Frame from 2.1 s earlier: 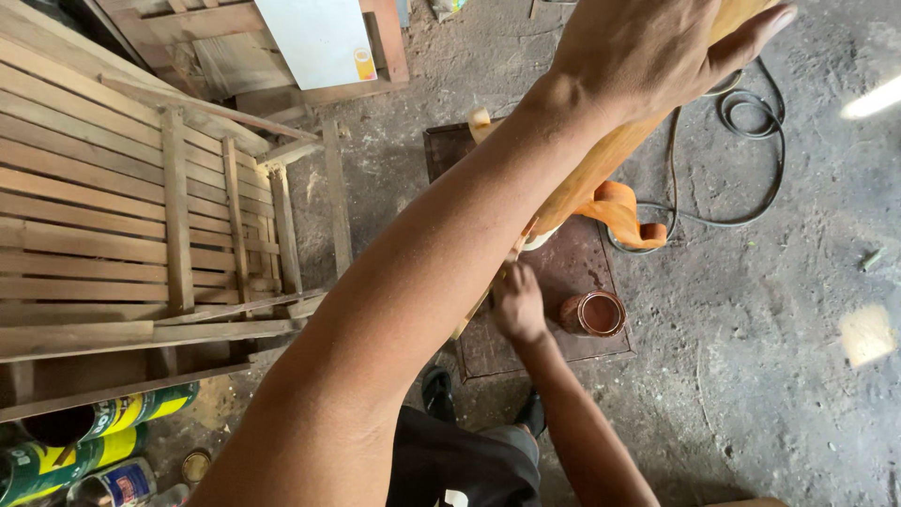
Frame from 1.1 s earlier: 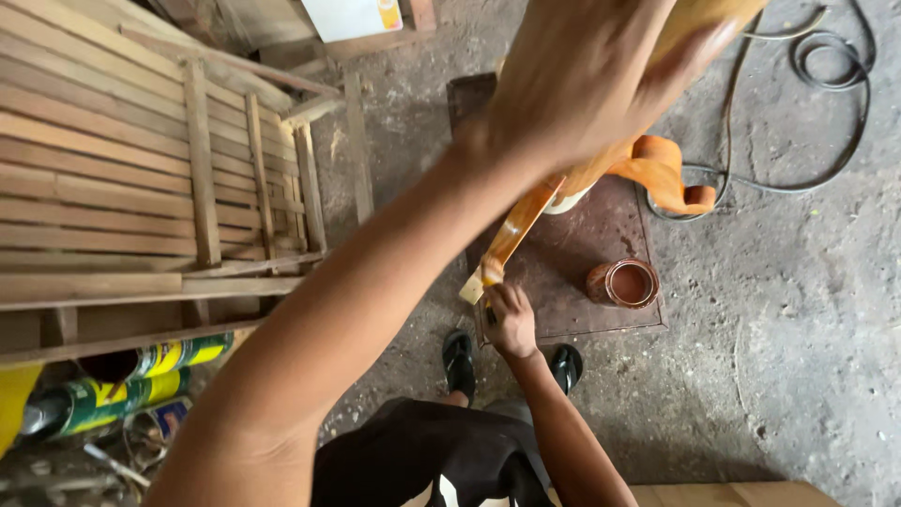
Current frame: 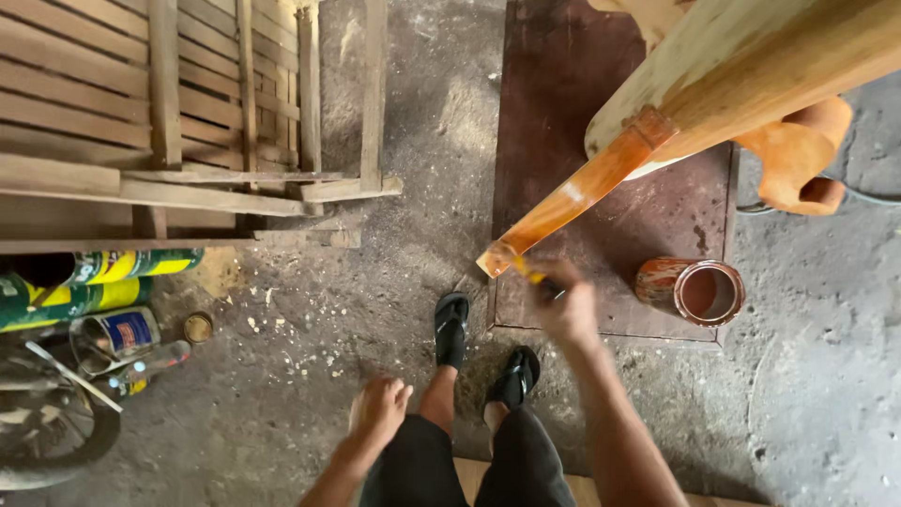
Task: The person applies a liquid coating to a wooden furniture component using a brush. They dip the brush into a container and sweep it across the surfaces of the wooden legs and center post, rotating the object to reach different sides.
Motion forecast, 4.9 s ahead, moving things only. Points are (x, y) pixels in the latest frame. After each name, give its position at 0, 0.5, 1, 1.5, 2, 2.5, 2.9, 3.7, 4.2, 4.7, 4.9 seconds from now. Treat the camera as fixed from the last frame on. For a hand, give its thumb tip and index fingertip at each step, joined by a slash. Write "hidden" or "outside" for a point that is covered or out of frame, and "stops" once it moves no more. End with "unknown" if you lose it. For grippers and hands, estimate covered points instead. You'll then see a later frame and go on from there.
yellow-handled paintbrush: (524, 266) (471, 291) (475, 290) (501, 292) (575, 254) (564, 229) (535, 265) (613, 226) (647, 194) (653, 194) (622, 214)
left hand: (411, 385)/(400, 393) (405, 426)/(402, 405) (366, 419)/(362, 401) (352, 399)/(350, 381) (519, 221)/(503, 189) (599, 154)/(581, 137) (592, 159)/(576, 147) (601, 158)/(585, 139) (599, 151)/(586, 135) (604, 153)/(591, 135) (605, 155)/(590, 138)
right hand: (538, 278)/(534, 265) (471, 321)/(464, 307) (471, 311)/(467, 296) (519, 305)/(522, 300) (578, 280)/(578, 270) (580, 242)/(580, 235) (549, 270)/(548, 263) (636, 243)/(631, 231) (647, 209)/(649, 201) (626, 229)/(638, 221) (625, 224)/(635, 214)

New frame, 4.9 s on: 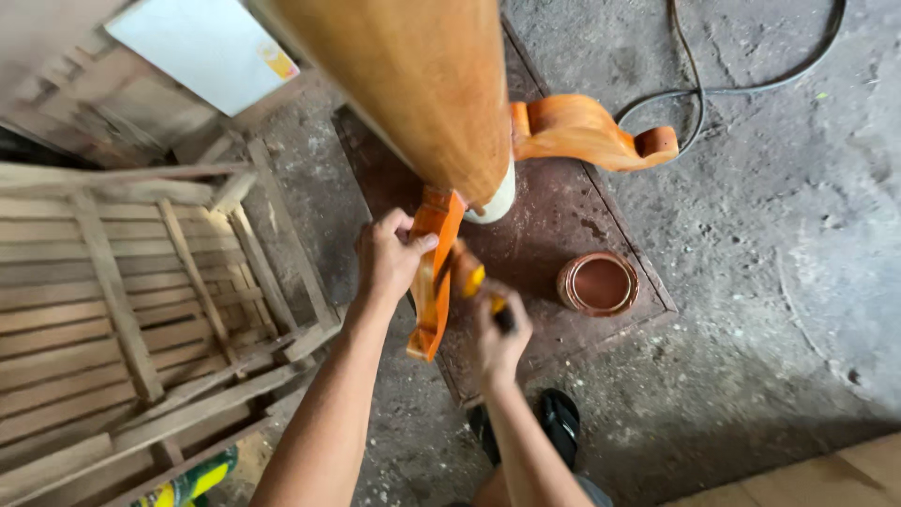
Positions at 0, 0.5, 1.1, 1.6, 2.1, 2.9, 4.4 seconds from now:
yellow-handled paintbrush: (474, 279) (532, 275) (530, 253) (540, 193) (541, 271) (619, 277) (554, 208)
open can of reddish-brown stain: (597, 284) (597, 284) (597, 284) (597, 284) (597, 284) (606, 287) (621, 275)
left hand: (438, 238)/(417, 234) (441, 245)/(413, 230) (525, 258)/(520, 263) (529, 209)/(532, 197) (551, 291)/(536, 277) (630, 311)/(594, 252) outside
right hand: (483, 285)/(485, 273) (538, 300)/(532, 287) (560, 299)/(562, 257) (764, 323)/(776, 297) (613, 309)/(623, 274) (630, 288)/(635, 276) (555, 218)/(557, 215)

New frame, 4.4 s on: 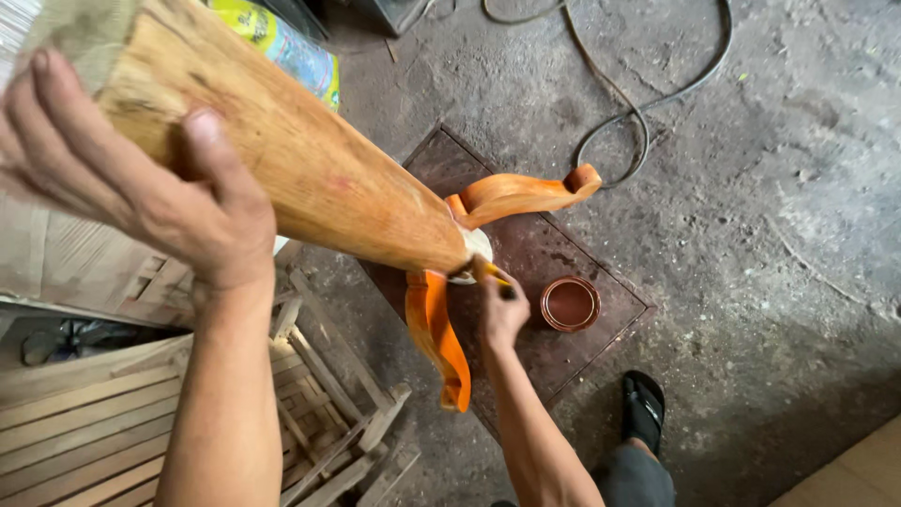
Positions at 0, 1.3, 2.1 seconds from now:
yellow-handled paintbrush: (489, 270) (503, 233) (497, 278)
left hand: (203, 107)/(59, 55) (251, 133)/(116, 75) (254, 129)/(109, 68)
right hand: (491, 279)/(495, 274) (507, 229)/(511, 223) (504, 269)/(510, 268)

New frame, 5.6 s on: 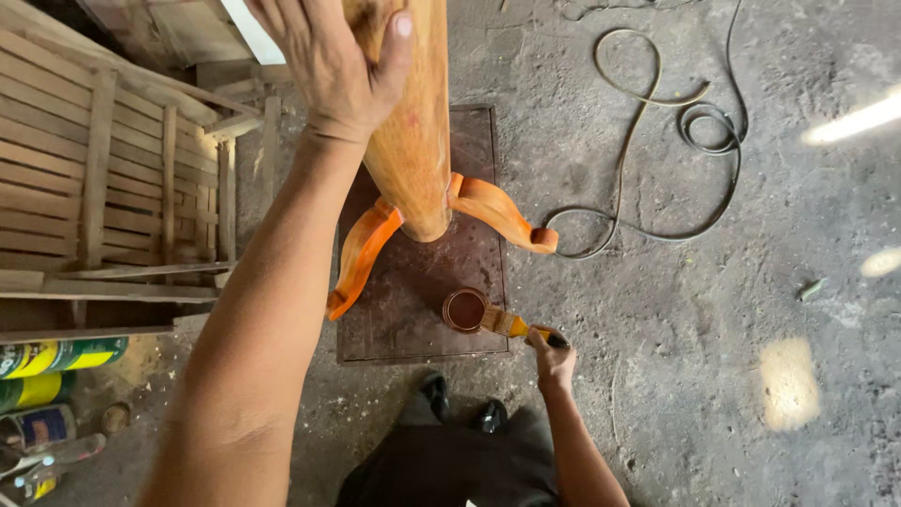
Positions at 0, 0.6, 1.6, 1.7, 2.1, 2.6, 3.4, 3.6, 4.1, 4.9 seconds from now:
yellow-handled paintbrush: (517, 327) (487, 187) (441, 60) (420, 33) (424, 43) (399, 30) (442, 116) (467, 156) (465, 176) (465, 193)
right hand: (536, 330)/(536, 327) (523, 175)/(507, 174) (457, 45)/(454, 41) (459, 39)/(451, 34) (457, 51)/(448, 43) (445, 17)/(439, 19) (456, 98)/(452, 98) (473, 151)/(470, 149) (468, 168)/(462, 167) (471, 178)/(471, 180)

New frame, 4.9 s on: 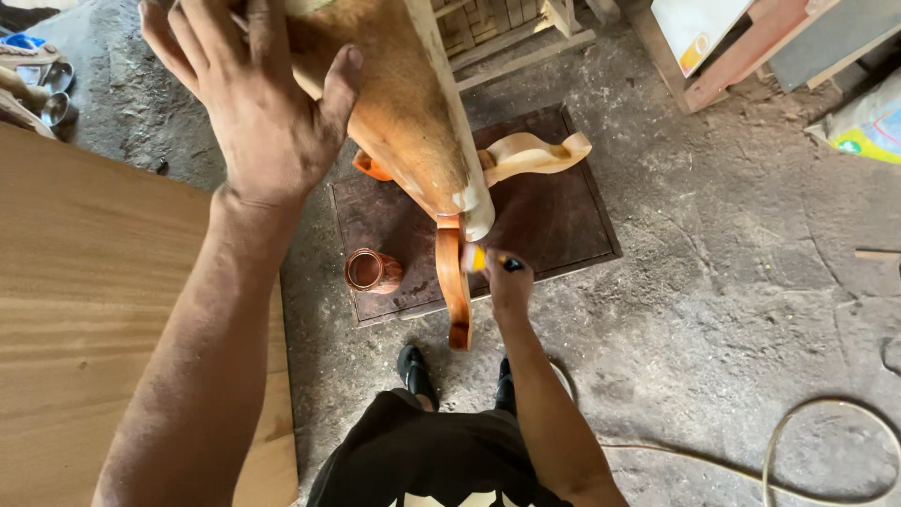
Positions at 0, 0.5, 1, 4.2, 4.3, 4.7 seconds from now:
yellow-handled paintbrush: (480, 259) (479, 271) (484, 278) (479, 341) (476, 337) (366, 317)
open can of reddish-brown stain: (372, 270) (372, 270) (372, 270) (372, 270) (372, 270) (345, 286)
left hand: (350, 46)/outside (364, 62)/outside (344, 95)/(244, 28) unknown
right hand: (499, 259)/(500, 260) (495, 267)/(496, 267) (494, 283)/(495, 278) (477, 351)/(482, 340) (478, 351)/(482, 338) (370, 323)/(375, 311)

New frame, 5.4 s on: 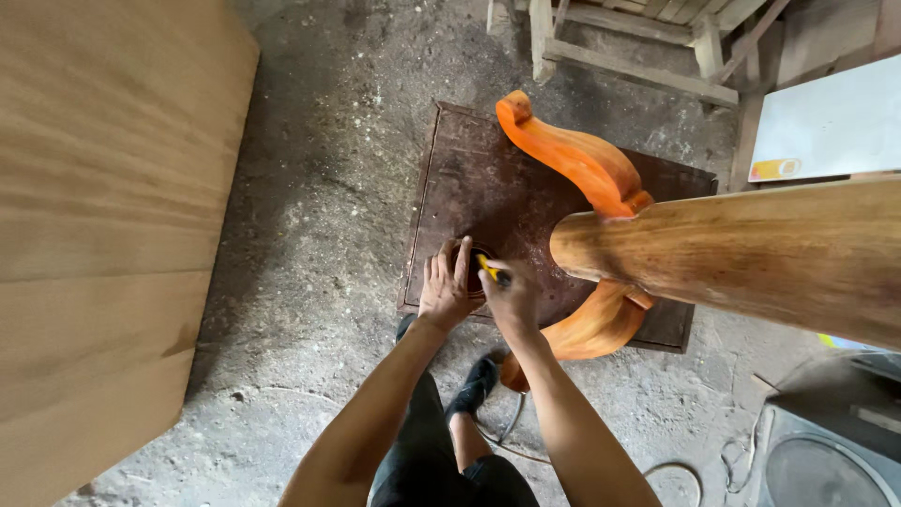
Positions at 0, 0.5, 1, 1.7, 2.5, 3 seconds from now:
yellow-handled paintbrush: (487, 266) (522, 296) (663, 349) (845, 366) (832, 219) (838, 160)
open can of reddish-brown stain: (473, 272) (471, 282) (570, 349) (672, 264) (816, 278) hidden
left hand: (488, 293)/(463, 235) (484, 309)/(466, 248) (573, 378)/(559, 312) (662, 289)/(669, 235) outside outside
right hand: (484, 269)/(492, 263) (534, 303)/(539, 295) (691, 359)/(681, 351) (880, 382)/(866, 375) (856, 221)/(835, 213) (874, 193)/(840, 178)

